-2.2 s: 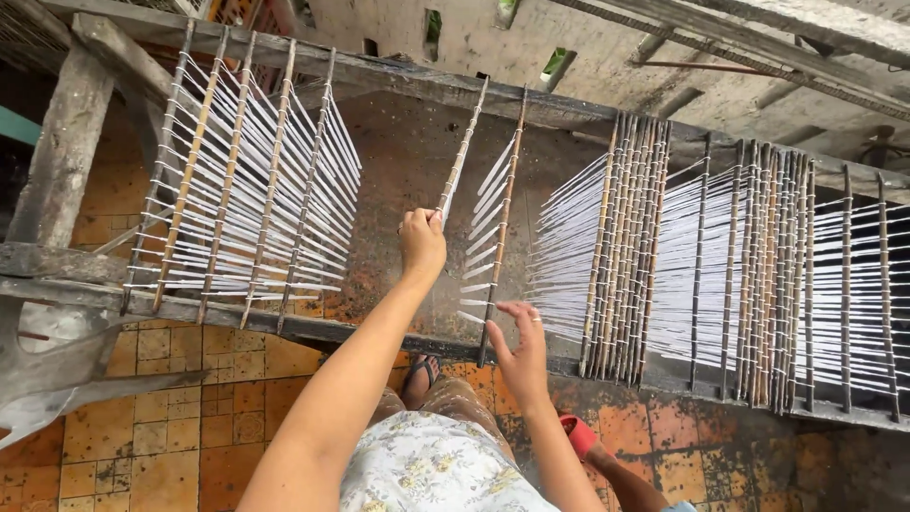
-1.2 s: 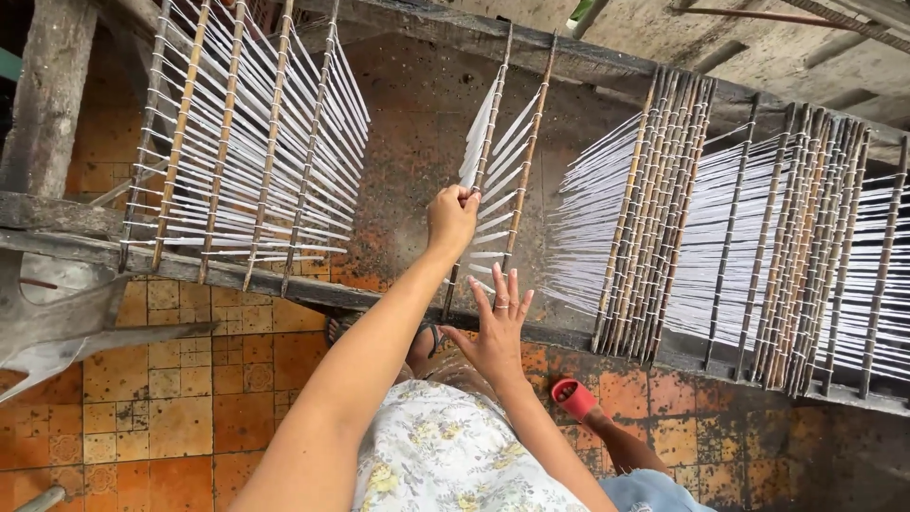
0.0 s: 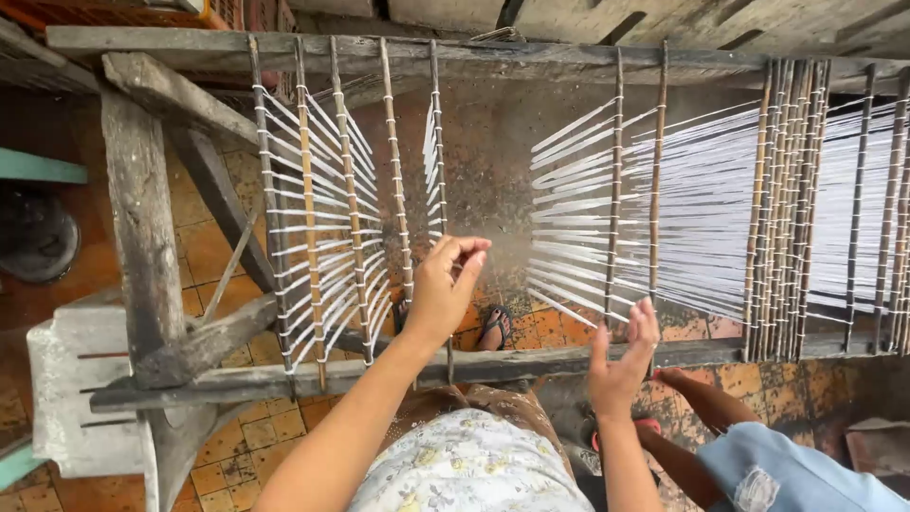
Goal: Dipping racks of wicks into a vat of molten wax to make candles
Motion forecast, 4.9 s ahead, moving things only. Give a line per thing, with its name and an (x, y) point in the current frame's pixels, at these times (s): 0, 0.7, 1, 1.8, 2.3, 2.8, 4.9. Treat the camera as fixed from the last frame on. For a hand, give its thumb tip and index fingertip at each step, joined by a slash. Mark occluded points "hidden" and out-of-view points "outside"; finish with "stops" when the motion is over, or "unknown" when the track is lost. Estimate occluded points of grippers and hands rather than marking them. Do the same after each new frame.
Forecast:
left hand: (481, 255)/(488, 246) (479, 202)/(489, 195) (480, 191)/(490, 185) (477, 189)/(486, 183) (489, 200)/(499, 195) (462, 230)/(466, 224) unknown
right hand: (603, 326)/(634, 307) (590, 234)/(622, 223) (589, 233)/(615, 224) (590, 231)/(612, 216) (599, 242)/(625, 226) (635, 323)/(636, 339) outside

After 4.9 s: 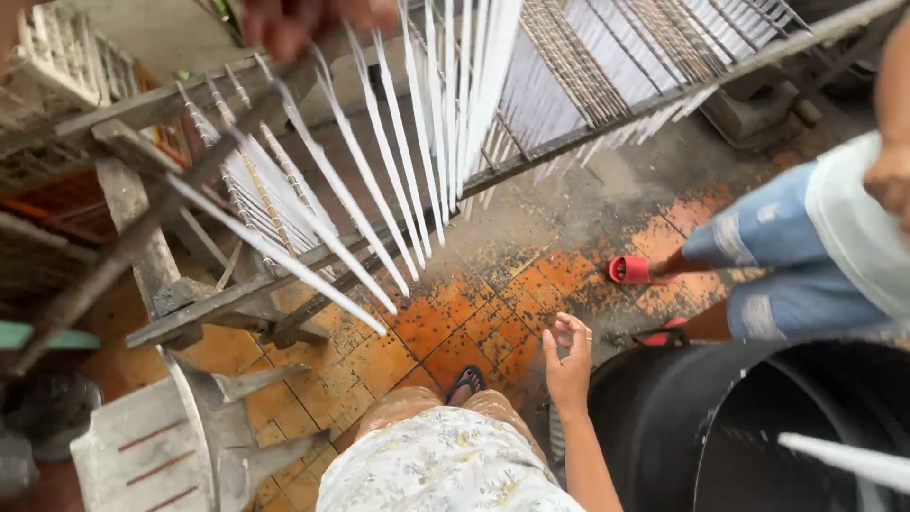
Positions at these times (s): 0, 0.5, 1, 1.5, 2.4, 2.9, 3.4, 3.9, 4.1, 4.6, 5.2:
dark wooden rod of thin white candles: hidden (422, 375) outside outside outside outside outside outside outside outside outside
right hand: (549, 332)/(560, 319) (645, 501)/(670, 452) outside outside unknown

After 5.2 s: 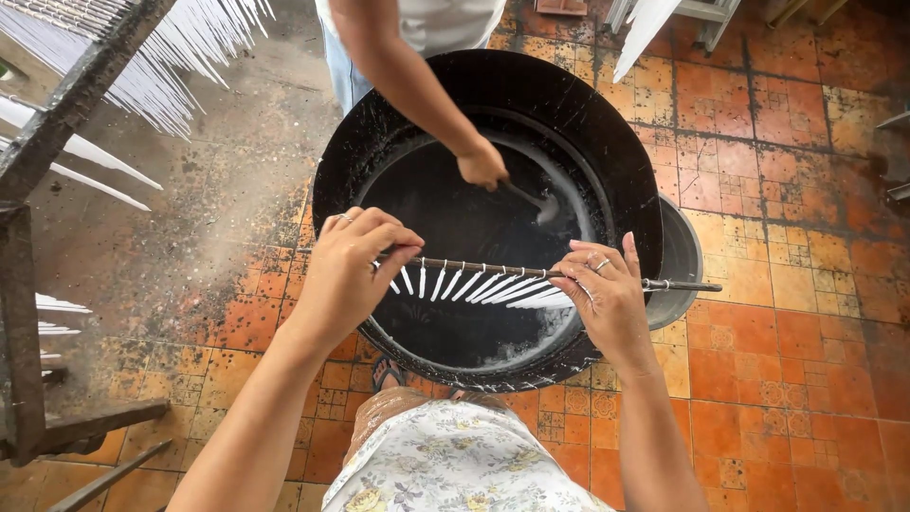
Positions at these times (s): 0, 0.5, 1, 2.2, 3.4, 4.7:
dark wooden rod of thin white candles: (512, 270) (512, 273) (515, 283) (466, 188) (461, 264) (523, 244)
left hand: (418, 250)/(417, 247) (392, 267)/(392, 254) (418, 281)/(422, 263) (455, 192)/(451, 188) (448, 268)/(446, 262) (508, 249)/(504, 242)
right hand: (550, 277)/(555, 272) (550, 281)/(555, 276) (552, 291)/(553, 286) (520, 197)/(516, 189) (505, 275)/(506, 270) (541, 279)/(552, 264)

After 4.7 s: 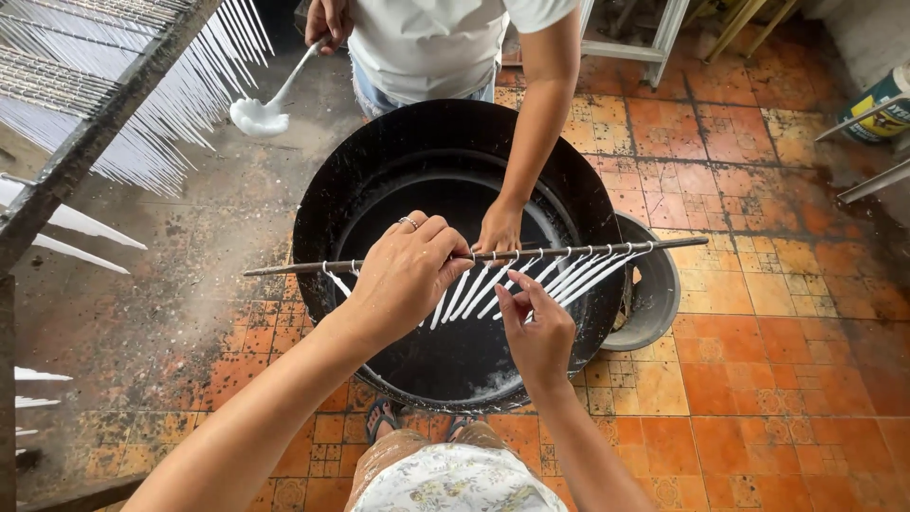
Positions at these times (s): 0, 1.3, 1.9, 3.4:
dark wooden rod of thin white candles: (476, 256) (475, 261) (465, 243) (499, 245)
left hand: (464, 262)/(460, 256) (468, 269)/(455, 261) (455, 247)/(445, 242) (416, 325)/(401, 276)
right hand: (501, 290)/(510, 275) (500, 343)/(502, 339) (499, 258)/(507, 240) (539, 260)/(543, 235)

